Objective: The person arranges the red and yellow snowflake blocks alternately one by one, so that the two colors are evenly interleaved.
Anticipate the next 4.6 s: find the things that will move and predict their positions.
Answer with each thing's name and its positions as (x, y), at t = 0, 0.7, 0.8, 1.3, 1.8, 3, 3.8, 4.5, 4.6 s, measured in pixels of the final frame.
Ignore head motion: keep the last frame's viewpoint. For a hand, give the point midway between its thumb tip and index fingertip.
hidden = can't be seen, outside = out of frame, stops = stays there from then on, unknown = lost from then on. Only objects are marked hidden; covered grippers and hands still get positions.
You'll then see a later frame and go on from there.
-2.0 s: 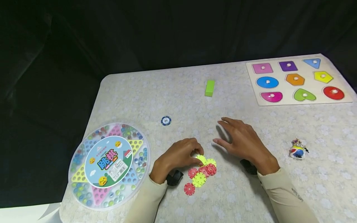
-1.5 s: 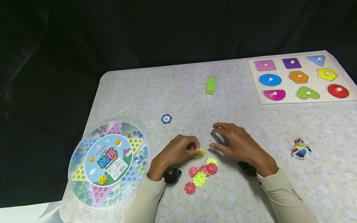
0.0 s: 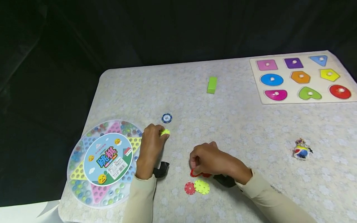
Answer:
red snowflake block: (194, 173) (174, 132) (174, 132) (174, 131) (175, 131) hidden hidden hidden hidden
yellow snowflake block: (199, 153) (199, 153) (199, 153) (199, 153) (199, 151) (183, 130) stops
red snowflake block: (212, 168) (212, 168) (212, 168) (212, 168) (212, 168) (212, 168) (192, 131) stops
left hand: (174, 132) (172, 132) (172, 131) (183, 130) (183, 129) (189, 132) (189, 133) (199, 129) (198, 129)
right hand: (199, 168) (181, 129) (180, 128) (192, 132) (202, 151) (212, 155) (200, 128) (212, 152) (215, 159)

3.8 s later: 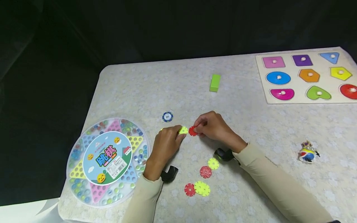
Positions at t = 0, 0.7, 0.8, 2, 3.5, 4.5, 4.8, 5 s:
yellow snowflake block: (213, 164) (213, 164) (213, 163) (202, 129) (204, 129) stops
red snowflake block: (206, 172) (206, 172) (206, 172) (206, 172) (214, 129) stops
left hand: (190, 133) (200, 129) (200, 128) (205, 127) (212, 128) (221, 128) stops
right hand: (202, 128) (214, 153) (217, 161) (210, 125) (221, 126) (213, 172) stops

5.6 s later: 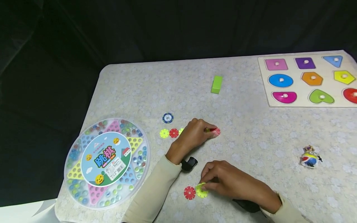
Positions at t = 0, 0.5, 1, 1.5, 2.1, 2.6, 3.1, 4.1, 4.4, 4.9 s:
yellow snowflake block: (201, 187) (227, 132) (224, 130) (226, 129) (227, 130) (227, 130) (226, 128) hidden hidden hidden
red snowflake block: (209, 173) (209, 173) (209, 173) (209, 173) (217, 165) (237, 132) stops
yellow snowflake block: (202, 193) (202, 193) (202, 193) (202, 193) (202, 193) (202, 193) (202, 193) (208, 194) (242, 140) (246, 131)
left hand: (222, 130) (222, 130) (222, 130) (232, 130) (232, 129) (233, 129) (237, 129) (243, 130) stops
right hand: (205, 185) (233, 131) (229, 127) (230, 139) (219, 164) (243, 129) (242, 126) (210, 190) (243, 142) (252, 128)

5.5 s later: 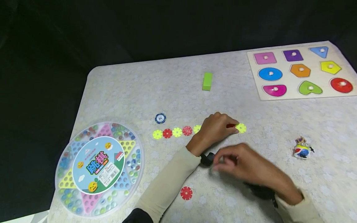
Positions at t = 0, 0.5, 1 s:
right hand: (217, 160) (195, 189) unknown

